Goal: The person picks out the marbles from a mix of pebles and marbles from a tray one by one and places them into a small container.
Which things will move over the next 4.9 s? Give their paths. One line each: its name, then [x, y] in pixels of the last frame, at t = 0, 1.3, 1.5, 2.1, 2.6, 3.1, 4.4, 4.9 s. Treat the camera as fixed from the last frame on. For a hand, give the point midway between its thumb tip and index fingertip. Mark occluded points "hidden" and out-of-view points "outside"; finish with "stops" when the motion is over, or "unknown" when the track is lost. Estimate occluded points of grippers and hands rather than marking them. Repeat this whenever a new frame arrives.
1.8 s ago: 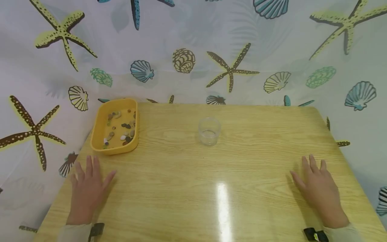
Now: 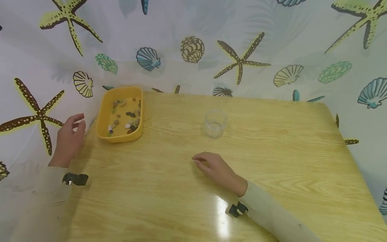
yellow plastic tray: [121, 114] [121, 114] [121, 114] [124, 115] [128, 118] [130, 122] [149, 139] [153, 145]
left hand: [90, 117] [105, 108] [105, 108] [108, 110] [111, 114] [115, 117] [131, 131] [136, 134]
right hand: [195, 159] [149, 131] [146, 129] [147, 124] [151, 127] [155, 131] [174, 139] [185, 133]

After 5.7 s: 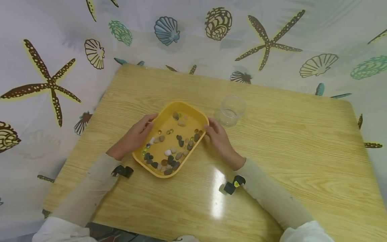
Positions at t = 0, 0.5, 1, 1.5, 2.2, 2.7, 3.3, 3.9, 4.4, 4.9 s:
yellow plastic tray: [172, 139] [177, 141] [188, 143] [200, 148] [214, 151] [218, 149] [224, 151] stops
yellow-green glass marble: hidden hidden hidden hidden [228, 167] [230, 168] [235, 171] stops
dark amber glass marble: hidden hidden hidden hidden [241, 165] [243, 167] [249, 172] [257, 168] [255, 164] [255, 164]
left hand: [159, 119] [169, 118] [178, 122] [181, 127] [191, 128] [198, 124] [208, 123] stops
right hand: [205, 122] [213, 129] [224, 139] [236, 146] [249, 154] [253, 156] [263, 143] [261, 141] [252, 145] [237, 164]

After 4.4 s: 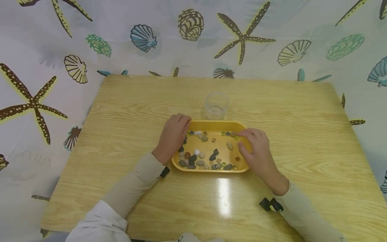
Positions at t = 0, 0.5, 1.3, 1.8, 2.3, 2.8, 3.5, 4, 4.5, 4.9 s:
yellow-green glass marble: [224, 164] [224, 164] [224, 164] [222, 163] [222, 160] [225, 145] [227, 117] [228, 105] [224, 103] [223, 104]
right hand: [236, 139] [224, 159] [223, 163] [221, 164] [224, 160] [223, 145] [226, 117] [227, 107] [224, 104] [223, 105]

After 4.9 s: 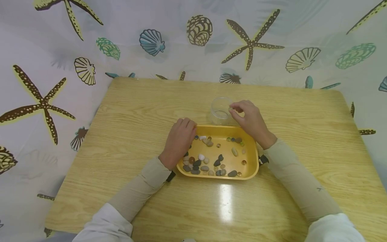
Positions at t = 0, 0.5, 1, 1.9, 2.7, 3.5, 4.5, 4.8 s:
light amber glass marble: [239, 174] [239, 174] [239, 174] [239, 174] [239, 174] [239, 172] [237, 157] [236, 152]
right hand: [229, 110] [230, 110] [235, 110] [233, 140] [236, 165] [240, 171] [236, 156] [235, 151]

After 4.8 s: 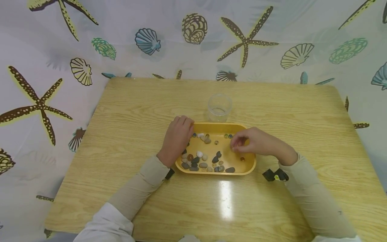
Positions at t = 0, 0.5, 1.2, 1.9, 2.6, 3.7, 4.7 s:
light amber glass marble: [233, 149] [232, 140] [231, 120] [227, 106] [227, 107] hidden hidden
right hand: [232, 148] [232, 140] [231, 120] [227, 107] [225, 108] [234, 112] [234, 141]

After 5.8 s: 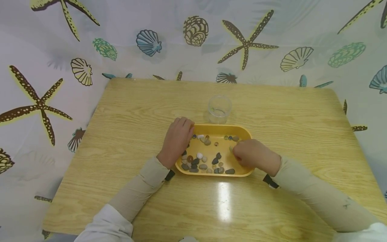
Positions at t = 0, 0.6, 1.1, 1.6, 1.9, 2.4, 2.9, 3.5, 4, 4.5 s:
dark amber glass marble: hidden hidden [234, 153] [230, 147] [230, 143] [231, 132] [233, 110] [226, 109] [223, 110] hidden
right hand: [237, 154] [238, 156] [235, 153] [230, 149] [230, 144] [232, 132] [233, 112] [225, 110] stops

